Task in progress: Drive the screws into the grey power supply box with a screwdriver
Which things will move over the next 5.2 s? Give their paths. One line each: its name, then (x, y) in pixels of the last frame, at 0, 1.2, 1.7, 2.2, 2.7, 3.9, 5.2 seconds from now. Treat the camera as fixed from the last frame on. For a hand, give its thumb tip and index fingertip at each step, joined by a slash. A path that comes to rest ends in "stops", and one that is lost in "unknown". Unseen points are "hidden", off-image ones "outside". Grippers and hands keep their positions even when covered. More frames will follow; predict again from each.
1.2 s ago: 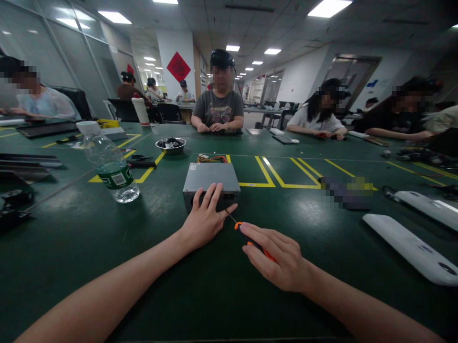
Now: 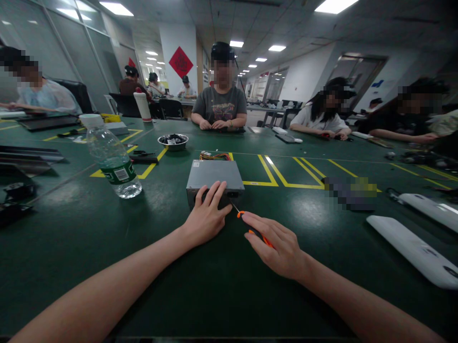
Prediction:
orange and black screwdriver: (246, 221) (241, 225) (242, 225) (242, 225) (244, 223) (241, 225) (239, 227)
left hand: (223, 216)/(230, 208) (216, 203)/(222, 196) (217, 201)/(227, 186) (218, 201)/(227, 187) (219, 201)/(227, 187) (221, 197)/(226, 189) (222, 196)/(226, 189)
right hand: (251, 238)/(245, 237) (241, 252)/(236, 244) (243, 250)/(238, 244) (243, 250)/(236, 246) (245, 250)/(240, 244) (244, 251)/(234, 245) (242, 253)/(231, 247)

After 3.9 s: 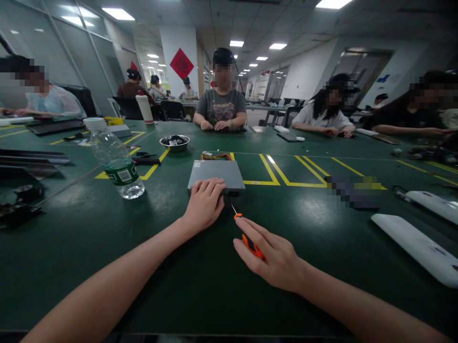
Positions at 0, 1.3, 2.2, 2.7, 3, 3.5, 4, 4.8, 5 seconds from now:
orange and black screwdriver: (242, 224) (240, 226) (240, 226) (240, 225) (245, 223) (246, 222) (244, 222) (245, 224) (253, 227)
right hand: (244, 249)/(235, 244) (243, 252)/(231, 246) (242, 252)/(232, 245) (244, 250)/(232, 242) (247, 247)/(238, 238) (249, 245)/(240, 235) (249, 246)/(238, 235) (248, 246)/(240, 241) (259, 248)/(252, 243)

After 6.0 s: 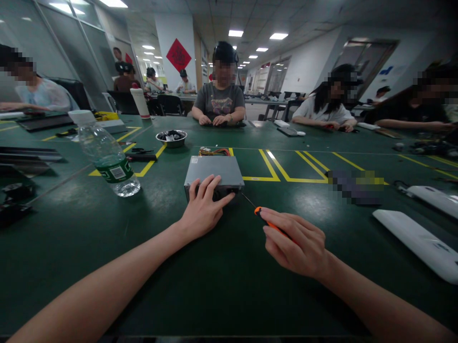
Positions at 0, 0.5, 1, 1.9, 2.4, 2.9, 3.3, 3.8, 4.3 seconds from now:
orange and black screwdriver: (263, 216) (256, 222) (257, 220) (256, 220) (257, 221) (255, 222) (253, 225) (253, 224) (254, 221)
right hand: (269, 236)/(264, 233) (258, 242)/(250, 237) (256, 241)/(256, 233) (261, 242)/(253, 235) (262, 243)/(251, 233) (258, 247)/(246, 238) (254, 246)/(249, 238) (257, 245)/(249, 240) (258, 244)/(250, 239)

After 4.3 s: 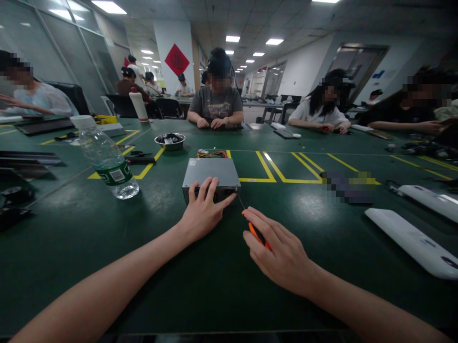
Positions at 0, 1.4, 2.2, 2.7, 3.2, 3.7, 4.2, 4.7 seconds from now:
left hand: (220, 207)/(235, 194) (221, 208)/(236, 193) (222, 208)/(236, 193) (222, 208)/(235, 193) (222, 208)/(236, 193) (222, 209)/(235, 193) (222, 210)/(231, 200) (222, 210)/(226, 203)
right hand: (253, 242)/(245, 237) (253, 238)/(248, 229) (255, 235)/(247, 226) (253, 236)/(245, 227) (258, 232)/(247, 222) (251, 247)/(243, 241) (248, 237)/(240, 233) (248, 235)/(240, 230)

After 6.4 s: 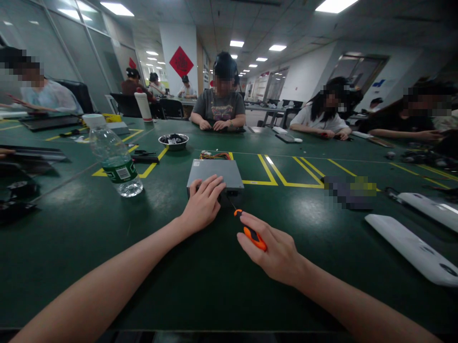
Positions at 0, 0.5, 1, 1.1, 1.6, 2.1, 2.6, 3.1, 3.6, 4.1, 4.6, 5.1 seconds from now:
right hand: (245, 243)/(237, 237) (247, 239)/(238, 235) (244, 245)/(235, 239) (247, 240)/(239, 235) (247, 239)/(242, 232) (246, 240)/(241, 230) (249, 240)/(240, 231) (246, 243)/(235, 236) (244, 247)/(235, 239) (245, 240)/(244, 229) (243, 239)/(244, 226) (245, 225)/(243, 230)

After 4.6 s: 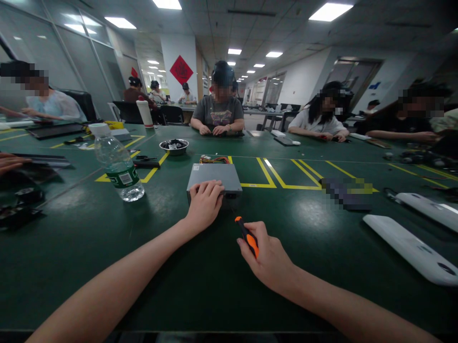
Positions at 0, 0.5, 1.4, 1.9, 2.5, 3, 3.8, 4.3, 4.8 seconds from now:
orange and black screwdriver: (242, 227) (239, 225) (258, 220) (256, 232) (255, 228) (255, 229) (255, 228) (254, 227) (246, 232)
left hand: (220, 196)/(225, 191) (221, 196)/(225, 191) (218, 199)/(225, 188) (219, 208)/(230, 199) (221, 211)/(233, 199) (220, 212)/(232, 199) unknown
right hand: (242, 240)/(242, 228) (243, 227)/(242, 232) (268, 222)/(263, 236) (264, 236)/(261, 247) (262, 232)/(259, 241) (261, 232)/(260, 241) (260, 233)/(261, 242) (261, 231)/(259, 239) (248, 234)/(245, 238)

